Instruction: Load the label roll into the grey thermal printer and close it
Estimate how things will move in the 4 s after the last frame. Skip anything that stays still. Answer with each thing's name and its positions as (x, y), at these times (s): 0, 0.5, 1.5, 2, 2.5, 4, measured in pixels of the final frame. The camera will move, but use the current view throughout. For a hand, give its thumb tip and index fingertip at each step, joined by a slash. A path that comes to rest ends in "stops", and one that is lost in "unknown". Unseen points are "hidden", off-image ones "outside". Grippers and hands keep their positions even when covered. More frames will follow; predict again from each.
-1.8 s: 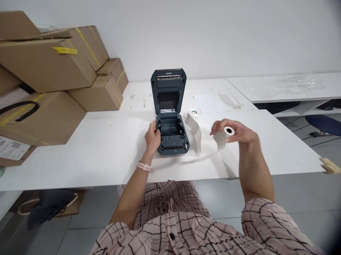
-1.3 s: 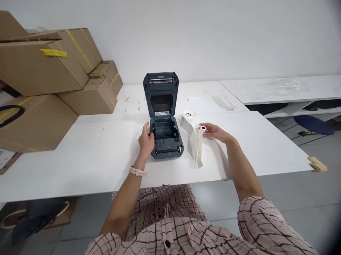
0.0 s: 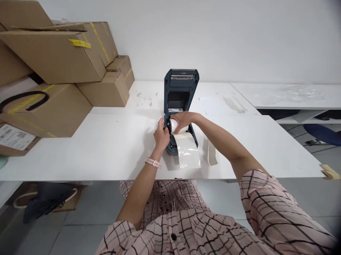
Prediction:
grey thermal printer: (180, 112) (180, 112) (180, 112) (180, 112) (182, 122) (180, 132)
left hand: (166, 129)/(163, 117) (166, 129)/(164, 118) (173, 135)/(166, 127) (176, 138)/(166, 128) (163, 135)/(156, 129) (186, 158)/(180, 164)
right hand: (175, 134)/(171, 123) (177, 144)/(172, 135) (173, 159)/(172, 141) (206, 72)/(198, 68) (207, 106)/(193, 101) (193, 139)/(194, 128)

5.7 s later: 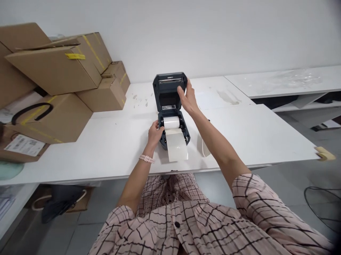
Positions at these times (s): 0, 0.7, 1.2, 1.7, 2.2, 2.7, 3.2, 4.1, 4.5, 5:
large white label roll: (172, 123) (170, 123) (194, 109) (193, 118) stops
small white label roll: (208, 123) (208, 123) (208, 123) (208, 123) (206, 124) (173, 121) (170, 126) stops
left hand: (163, 127)/(160, 120) (162, 128)/(162, 127) (161, 127)/(162, 126) (161, 128)/(162, 126) (161, 128)/(162, 125) (161, 127)/(163, 125) (163, 127)/(163, 122) stops
right hand: (175, 88)/(178, 75) (169, 130)/(160, 114) (192, 116)/(187, 93) (192, 122)/(188, 108) (208, 128)/(204, 121) (172, 123)/(169, 119) (173, 129)/(168, 127) (169, 144)/(163, 138) (170, 145)/(164, 140) (172, 146)/(167, 142)

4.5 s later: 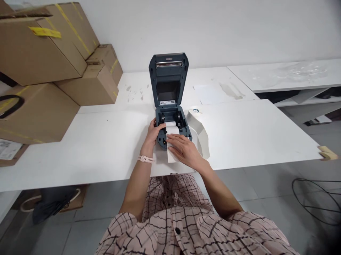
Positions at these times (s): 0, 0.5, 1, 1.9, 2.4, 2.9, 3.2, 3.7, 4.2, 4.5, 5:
grey thermal printer: (170, 104) (170, 104) (170, 104) (170, 104) (170, 104) (170, 104) (170, 108) (173, 123) stops
left hand: (165, 124)/(161, 118) (166, 124)/(162, 119) (165, 124)/(161, 121) (164, 124)/(159, 120) (166, 124)/(162, 123) (156, 123)/(161, 126) (154, 123)/(160, 127) (165, 125)/(155, 117) (169, 129)/(163, 121) (167, 132)/(160, 125) (178, 153)/(170, 163)
right hand: (169, 147)/(163, 142) (172, 149)/(166, 144) (170, 148)/(166, 140) (164, 153)/(165, 138) (163, 156)/(164, 139) (199, 67)/(198, 58) (192, 47)/(174, 67) (182, 127)/(187, 110) unknown

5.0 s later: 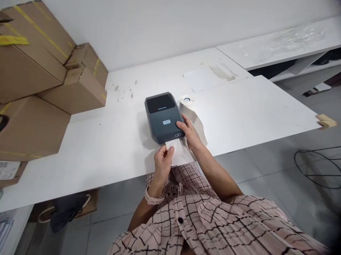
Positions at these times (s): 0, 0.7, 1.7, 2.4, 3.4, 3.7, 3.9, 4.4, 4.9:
grey thermal printer: (164, 118) (165, 118) (159, 103) (158, 99) stops
small white label roll: (164, 119) (164, 119) (164, 119) (162, 119) (166, 79) (254, 112) (212, 111) (204, 110) (204, 110)
left hand: (173, 146)/(167, 157) (152, 133)/(148, 124) (156, 119)/(148, 107) (153, 122)/(146, 104) stops
right hand: (177, 121)/(180, 112) (176, 129)/(172, 117) (153, 91)/(148, 85) (168, 120)/(158, 119) (176, 91)/(163, 81) (243, 114)/(234, 106) (210, 116)/(211, 109) (207, 105)/(203, 92) (184, 102)/(181, 94)

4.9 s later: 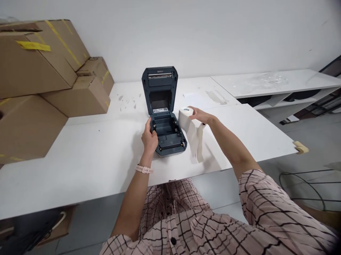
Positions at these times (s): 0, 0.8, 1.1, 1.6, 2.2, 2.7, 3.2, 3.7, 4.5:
grey thermal printer: (164, 114) (164, 114) (164, 114) (164, 114) (162, 112) (169, 129) stops
large white label roll: (185, 116) (165, 127) stops
left hand: (156, 131)/(150, 118) (154, 132)/(148, 118) (154, 131)/(150, 119) (155, 128)/(152, 120) (166, 141)/(150, 132) (155, 144)/(132, 134) (158, 140)/(151, 134) (160, 140)/(149, 133) (176, 159)/(172, 169)
right hand: (186, 119)/(183, 111) (163, 135)/(158, 124) (165, 144)/(159, 134) (163, 161)/(160, 143) unknown

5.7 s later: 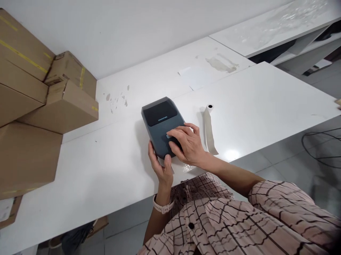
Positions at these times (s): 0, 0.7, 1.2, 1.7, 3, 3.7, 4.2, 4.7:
grey thermal printer: (164, 127) (169, 130) (158, 112) (155, 111) stops
large white label roll: (163, 124) (163, 124) (163, 124) (163, 124) (186, 108) (185, 110) stops
small white label roll: (209, 110) (209, 110) (209, 110) (209, 110) (209, 110) (171, 117) (164, 128) (164, 128)
left hand: (166, 154)/(150, 142) (147, 160)/(148, 140) (156, 130)/(144, 116) (157, 133)/(149, 119) (156, 134)/(149, 119) (156, 134)/(149, 118) (157, 134)/(149, 118) (159, 132)/(148, 118)
right hand: (171, 142)/(164, 134) (202, 137)/(191, 122) (152, 93)/(158, 40) (151, 103)/(141, 76) (193, 112)/(183, 96) (173, 127)/(162, 120) (169, 137)/(161, 134) (175, 152)/(167, 146)

